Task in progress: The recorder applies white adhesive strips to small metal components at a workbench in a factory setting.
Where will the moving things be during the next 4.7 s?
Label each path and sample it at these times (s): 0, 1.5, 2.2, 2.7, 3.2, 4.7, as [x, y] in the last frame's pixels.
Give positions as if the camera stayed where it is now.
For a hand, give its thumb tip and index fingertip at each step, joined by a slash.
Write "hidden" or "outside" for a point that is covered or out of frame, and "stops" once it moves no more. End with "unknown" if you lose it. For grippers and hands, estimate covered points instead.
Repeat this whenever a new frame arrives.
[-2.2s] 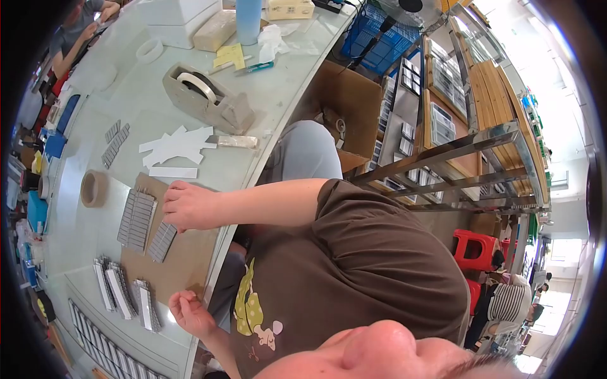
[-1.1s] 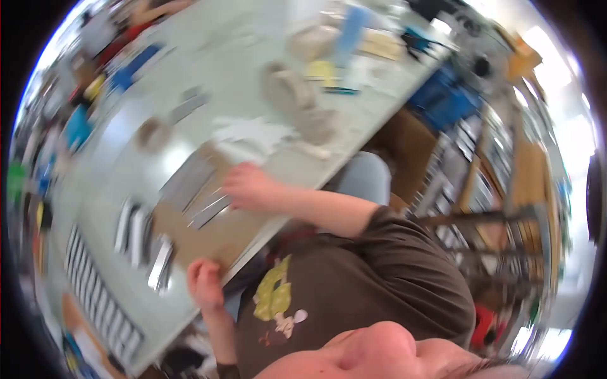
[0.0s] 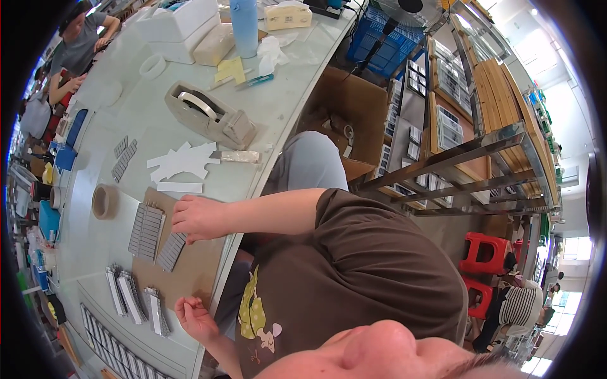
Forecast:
gray segmented metal strip: [173, 251] [198, 236] [199, 242] [200, 241] [199, 240] [207, 248]
left hand: [185, 305]/[181, 298] [203, 290]/[200, 284] [200, 301]/[196, 297] [191, 311]/[189, 306] [196, 294]/[191, 291] [240, 259]/[218, 250]
right hand: [190, 247]/[177, 234] [220, 230]/[202, 216] [225, 245]/[211, 225] [225, 250]/[211, 225] [229, 240]/[212, 223] [229, 244]/[218, 240]

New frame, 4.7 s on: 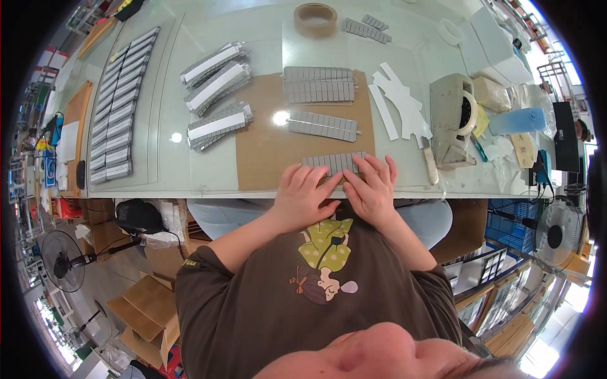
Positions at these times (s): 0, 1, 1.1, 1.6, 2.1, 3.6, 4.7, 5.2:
white paper strip: [384, 112] [384, 112] [384, 112] [384, 112] [384, 112] [390, 128] [362, 213] [362, 212]
left hand: [335, 201]/[339, 177] [335, 201]/[342, 176] [335, 201]/[342, 176] [335, 201]/[340, 178] [347, 204]/[355, 175] [303, 199]/[306, 186] [348, 204]/[352, 176] [347, 203]/[352, 176]
right hand: [347, 185]/[348, 172] [352, 183]/[352, 172] [352, 184]/[352, 173] [353, 186]/[351, 174] [361, 182]/[362, 172] [382, 177]/[391, 155] [363, 187]/[366, 185] [363, 187]/[366, 184]

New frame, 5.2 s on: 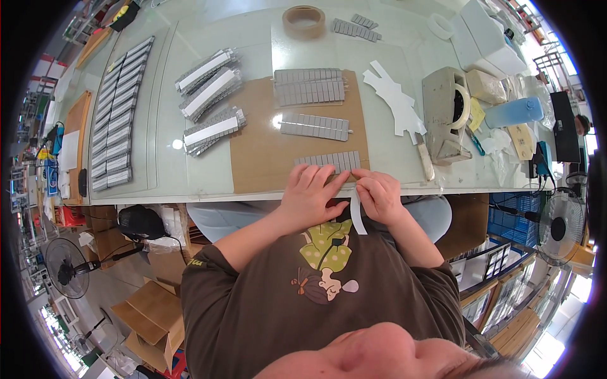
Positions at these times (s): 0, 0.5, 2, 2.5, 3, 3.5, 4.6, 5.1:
white paper strip: [357, 211] [352, 211] [348, 211] [349, 211] [348, 209] [328, 169] [328, 165] [329, 165]
left hand: [343, 202]/[345, 175] [307, 200]/[307, 184] [334, 203]/[336, 177] [334, 202]/[337, 177] [304, 201]/[306, 188] [307, 198]/[305, 180] stops
right hand: [358, 186]/[361, 183] [361, 189]/[361, 185] [351, 189]/[353, 187] [350, 189]/[352, 186] [363, 193]/[363, 190] [364, 160]/[363, 154] [361, 156]/[361, 154] [360, 157]/[360, 155]

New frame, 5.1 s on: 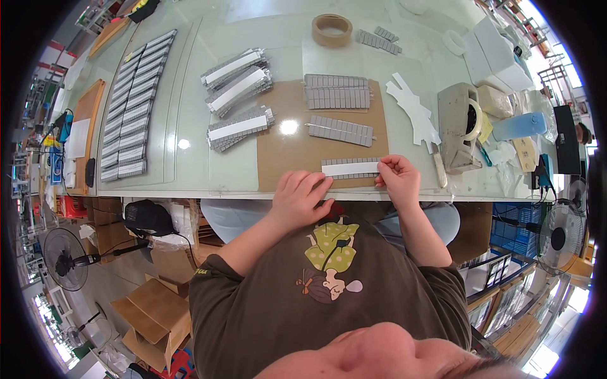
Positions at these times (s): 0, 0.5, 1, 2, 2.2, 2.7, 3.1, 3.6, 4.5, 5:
left hand: [328, 199]/[329, 181] [327, 199]/[328, 181] [324, 198]/[326, 182] [328, 198]/[329, 182] [331, 200]/[333, 182] [370, 207]/[373, 182] unknown
right hand: [379, 163]/[379, 161] [383, 164]/[383, 160] [390, 183]/[395, 166] [368, 187]/[369, 172] [389, 182]/[390, 172] [382, 189]/[381, 176] [382, 187]/[380, 174] [381, 191]/[380, 178] [464, 154]/[470, 156] [473, 165]/[471, 167]

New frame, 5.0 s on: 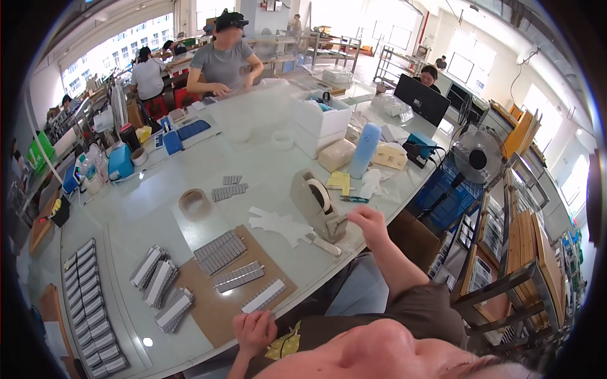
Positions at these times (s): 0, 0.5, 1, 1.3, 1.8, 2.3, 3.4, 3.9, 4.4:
gray segmented metal strip: [264, 298] [264, 298] [264, 298] [264, 298] [267, 294] [267, 295] [265, 299] [253, 312] [197, 312]
white paper strip: [264, 298] [264, 298] [264, 298] [264, 298] [267, 295] [267, 295] [264, 298] [253, 311] [192, 310]
piece of clear tape: [340, 218] [294, 302] [273, 321] [273, 296] [270, 295] [270, 295] hidden hidden hidden
left hand: [270, 320]/[268, 313] [275, 321]/[271, 311] [268, 333]/[268, 329] [265, 313]/[264, 304] [264, 305]/[256, 305] [264, 306]/[255, 308] [267, 334]/[253, 316] [253, 345]/[258, 342] [186, 325]/[191, 328]
right hand: [348, 219]/[348, 222] [312, 296]/[318, 293] [283, 321]/[282, 318] [285, 292]/[287, 294] [283, 288]/[289, 286] [296, 294]/[291, 281] [286, 305]/[280, 292] [278, 318]/[269, 302] [278, 307]/[268, 295]

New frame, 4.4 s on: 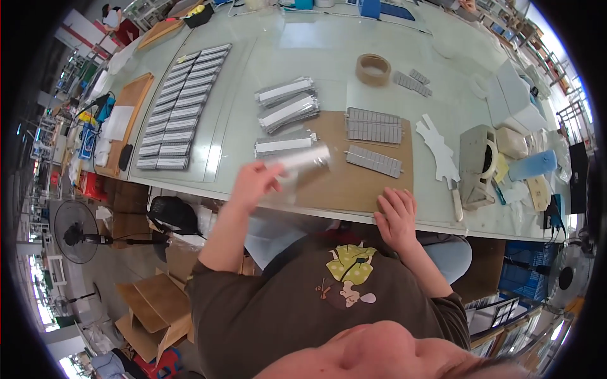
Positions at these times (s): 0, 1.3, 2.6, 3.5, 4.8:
gray segmented metal strip: [302, 163] [281, 144] stops
white paper strip: [300, 158] [278, 143] stops
gray segmented metal strip: [374, 161] [376, 170] [374, 192] stops
white paper strip: hidden hidden [429, 192] [433, 176] [433, 176]
left hand: [279, 167]/[281, 172] [344, 213]/[343, 209] [349, 224]/[354, 202] [375, 229]/[377, 207] [376, 231]/[382, 206]
right hand: [376, 215]/[380, 199] [390, 191]/[395, 175] [424, 225]/[425, 217] [388, 218]/[391, 216] [389, 218]/[393, 217]

